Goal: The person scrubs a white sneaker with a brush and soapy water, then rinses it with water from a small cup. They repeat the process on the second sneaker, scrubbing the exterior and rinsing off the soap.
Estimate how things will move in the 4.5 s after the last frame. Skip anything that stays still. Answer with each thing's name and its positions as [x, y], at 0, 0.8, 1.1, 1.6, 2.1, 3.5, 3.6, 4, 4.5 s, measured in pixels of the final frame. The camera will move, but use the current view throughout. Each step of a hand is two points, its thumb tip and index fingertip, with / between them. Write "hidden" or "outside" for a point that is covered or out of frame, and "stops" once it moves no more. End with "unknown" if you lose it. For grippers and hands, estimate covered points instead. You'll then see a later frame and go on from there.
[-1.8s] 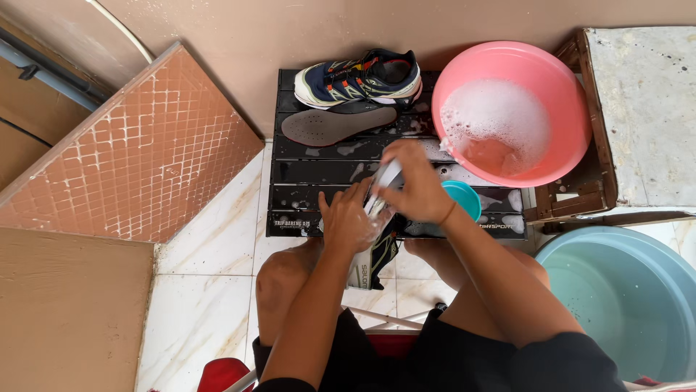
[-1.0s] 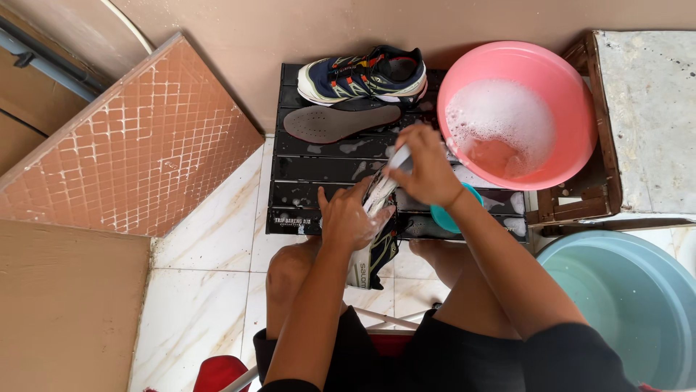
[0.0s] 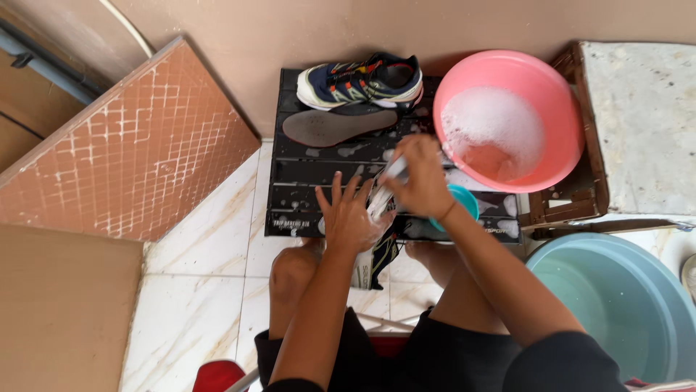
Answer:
small white scrub brush: [395, 170] [380, 191] [380, 194] [381, 192] [398, 165] [396, 180] [400, 174] [381, 207] [399, 169]
left hand: [391, 213]/[371, 182] [390, 213]/[374, 181] [390, 213]/[374, 182] [390, 214]/[374, 181] [390, 212]/[375, 181] [391, 216]/[376, 181] [393, 218]/[377, 181] [389, 221]/[377, 179] [396, 231]/[365, 194]
right hand: [377, 179]/[394, 161] [367, 203]/[373, 184] [369, 210]/[374, 192] [367, 203]/[373, 188] [381, 183]/[389, 169] [384, 189]/[392, 177] [385, 182]/[399, 168] [363, 226]/[375, 210] [381, 176]/[397, 163]

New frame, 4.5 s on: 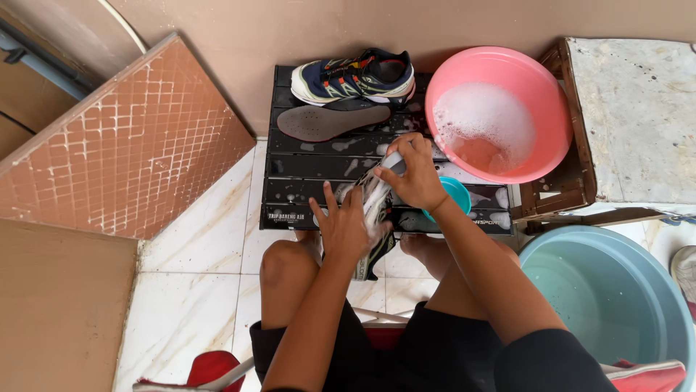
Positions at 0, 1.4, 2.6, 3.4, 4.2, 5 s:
white and black soapy sneaker: [374, 220] [361, 218] [363, 210] [361, 210] [360, 208] [355, 222]
small white scrub brush: [391, 162] [382, 175] [387, 158] [389, 159] [391, 153] [359, 189]
left hand: [390, 224]/[359, 189] [384, 209]/[358, 172] [383, 214]/[359, 170] [379, 226]/[358, 174] [378, 223]/[356, 169] [368, 210]/[359, 166]
right hand: [374, 169]/[389, 157] [370, 186]/[379, 159] [370, 168]/[387, 152] [372, 167]/[390, 154] [377, 160]/[389, 139] [346, 201]/[346, 173]

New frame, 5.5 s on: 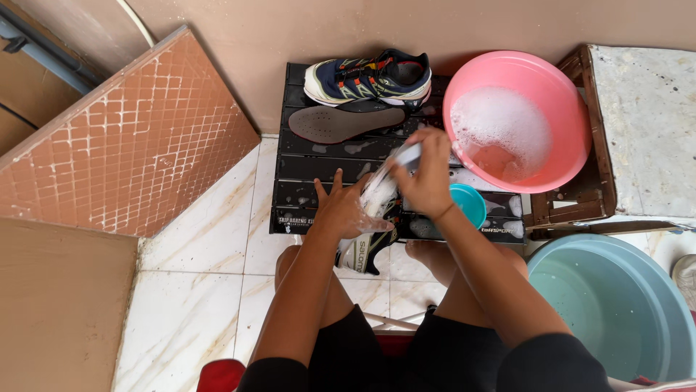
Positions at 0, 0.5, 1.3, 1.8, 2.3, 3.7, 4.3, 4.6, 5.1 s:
white and black soapy sneaker: [373, 215] [376, 217] [373, 219] [369, 228] [371, 218] [368, 231] [371, 224] [376, 217] [375, 227]
small white scrub brush: [406, 157] [401, 160] [405, 165] [383, 189] [398, 169] [373, 209] [376, 197] [416, 152] [403, 162]
left hand: [392, 227]/[370, 172] [393, 240]/[368, 184] [389, 234]/[367, 183] [389, 228]/[368, 184] [388, 233]/[367, 184] [373, 230]/[366, 186] [390, 226]/[370, 185] [390, 231]/[367, 187] [385, 210]/[367, 181]
right hand: [392, 159]/[408, 143] [383, 171]/[398, 148] [387, 172]/[401, 161] [367, 195]/[373, 188] [383, 174]/[392, 156] [361, 226]/[359, 210] [363, 211]/[369, 184] [404, 156]/[419, 132] [386, 167]/[403, 153]

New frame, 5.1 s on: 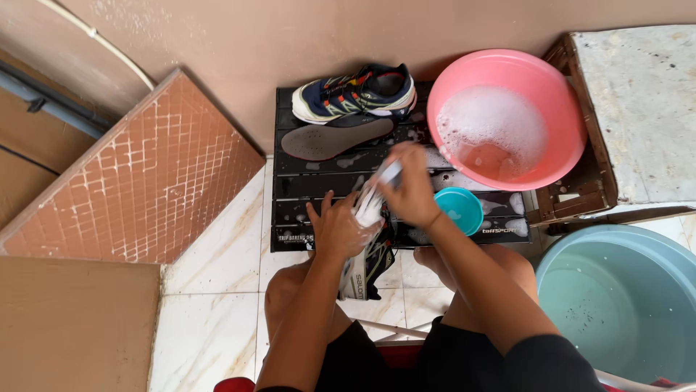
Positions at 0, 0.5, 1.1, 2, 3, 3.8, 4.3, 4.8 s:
small white scrub brush: [388, 173] [367, 207] [368, 205] [371, 203] [372, 191] [384, 162] [369, 203] [391, 163]
right hand: [372, 180]/[387, 164] [351, 225]/[360, 201] [350, 224]/[361, 201] [356, 220]/[363, 198] [359, 197]/[365, 180] [371, 174]/[378, 156] [352, 218]/[359, 204] [378, 173]/[388, 157]

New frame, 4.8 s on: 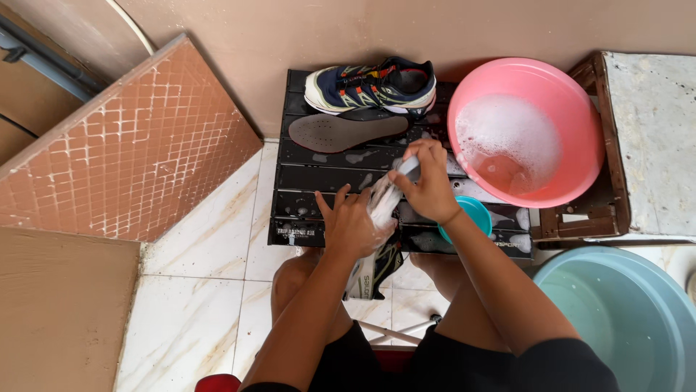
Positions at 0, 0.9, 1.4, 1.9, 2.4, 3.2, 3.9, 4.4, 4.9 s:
white and black soapy sneaker: [378, 238] [379, 237] [375, 244] [380, 236] [379, 232] [377, 217] stops
small white scrub brush: [407, 166] [399, 178] [381, 209] [406, 164] [397, 182] [430, 163] [390, 171] [413, 152] [420, 149]
left hand: [394, 219]/[368, 192] [396, 219]/[369, 191] [391, 223]/[370, 190] [395, 219]/[369, 189] [392, 212]/[375, 181] [392, 201]/[374, 172] [397, 181]/[380, 165] [400, 195]/[384, 168] [393, 194]/[379, 169]
right hand: [392, 175]/[405, 160] [384, 187]/[396, 175] [363, 226]/[371, 208] [388, 175]/[402, 163] [379, 196]/[393, 177] [423, 156]/[432, 153] [373, 183]/[381, 158] [400, 158]/[417, 145] [407, 155]/[423, 143]

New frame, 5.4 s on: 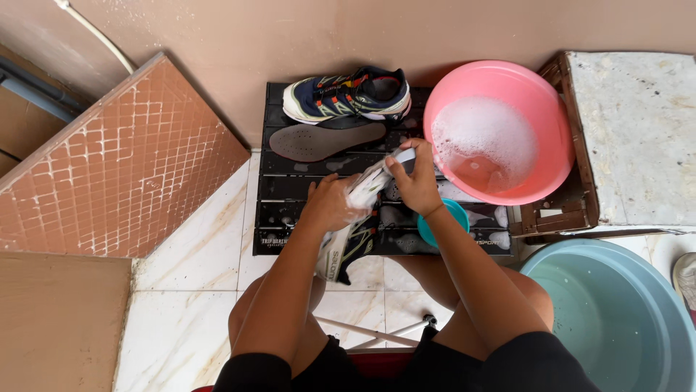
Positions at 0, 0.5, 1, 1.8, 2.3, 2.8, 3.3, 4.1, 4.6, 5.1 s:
small white scrub brush: [402, 157] [378, 183] [391, 171] [373, 190] [401, 162] [397, 165] [398, 161] [405, 157] [419, 144] [421, 145]
right hand: [390, 159]/[404, 147] [362, 191]/[376, 172] [378, 174]/[392, 165] [359, 196]/[374, 183] [391, 161]/[404, 153] [388, 168]/[399, 156] [388, 165]/[401, 153] [396, 156]/[404, 146] [449, 129]/[438, 124] [450, 127]/[437, 124]

